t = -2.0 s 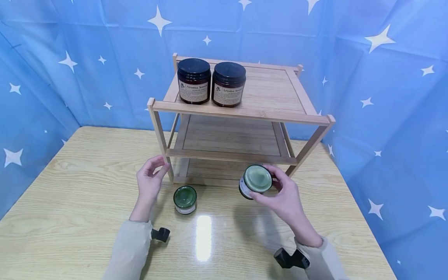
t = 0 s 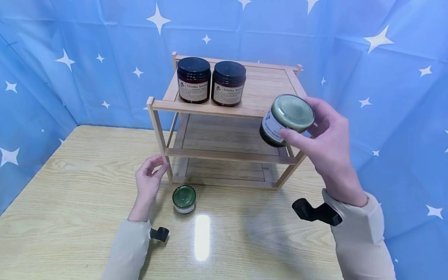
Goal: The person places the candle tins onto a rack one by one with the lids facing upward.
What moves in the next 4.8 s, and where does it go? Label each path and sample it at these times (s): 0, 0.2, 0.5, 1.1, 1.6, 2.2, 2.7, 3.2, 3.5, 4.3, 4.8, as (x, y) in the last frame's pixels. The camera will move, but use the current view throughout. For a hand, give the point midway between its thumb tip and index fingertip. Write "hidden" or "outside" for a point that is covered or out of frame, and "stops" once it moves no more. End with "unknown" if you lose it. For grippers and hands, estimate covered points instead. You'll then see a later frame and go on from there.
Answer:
pale green candle jar: (286, 121) (290, 109) (290, 96) (289, 83) (287, 81) (286, 78) (285, 78) (284, 79) (283, 79) (275, 82) (270, 84)
right hand: (292, 116) (295, 104) (297, 92) (293, 74) (294, 70) (289, 68) (285, 73) (284, 74) (284, 76) (277, 78) (267, 77)

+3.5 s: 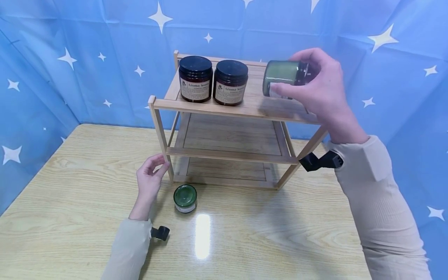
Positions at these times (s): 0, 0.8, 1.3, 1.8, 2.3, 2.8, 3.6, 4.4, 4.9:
pale green candle jar: (286, 79) (278, 82) (272, 83) (268, 85) stops
right hand: (287, 75) (279, 77) (270, 76) (263, 79) (264, 78) (270, 78) (294, 86) (271, 149) (245, 170)

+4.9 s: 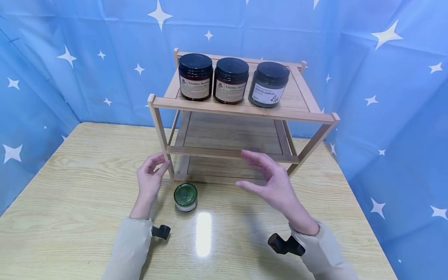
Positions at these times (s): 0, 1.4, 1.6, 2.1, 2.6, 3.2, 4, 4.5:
dark green candle jar: (186, 198) (186, 198) (186, 198) (186, 197) (186, 197) (188, 197) (199, 196) (211, 192)
right hand: (246, 170) (200, 193) (197, 196) (192, 197) (191, 197) (193, 197) (204, 196) (216, 192)

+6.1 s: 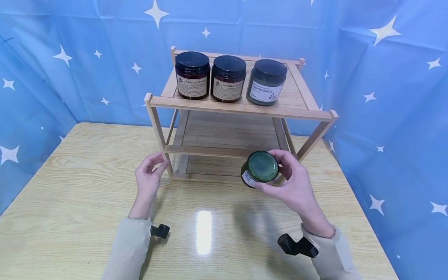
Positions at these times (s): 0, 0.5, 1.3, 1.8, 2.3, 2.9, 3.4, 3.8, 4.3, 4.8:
dark green candle jar: (260, 169) (277, 158) (306, 136) (321, 117) (328, 98) (330, 82) (327, 80) (324, 80) (319, 83) (309, 83)
right hand: (267, 171) (285, 158) (316, 135) (331, 117) (336, 94) (333, 72) (329, 75) (325, 73) (319, 78) (310, 79)

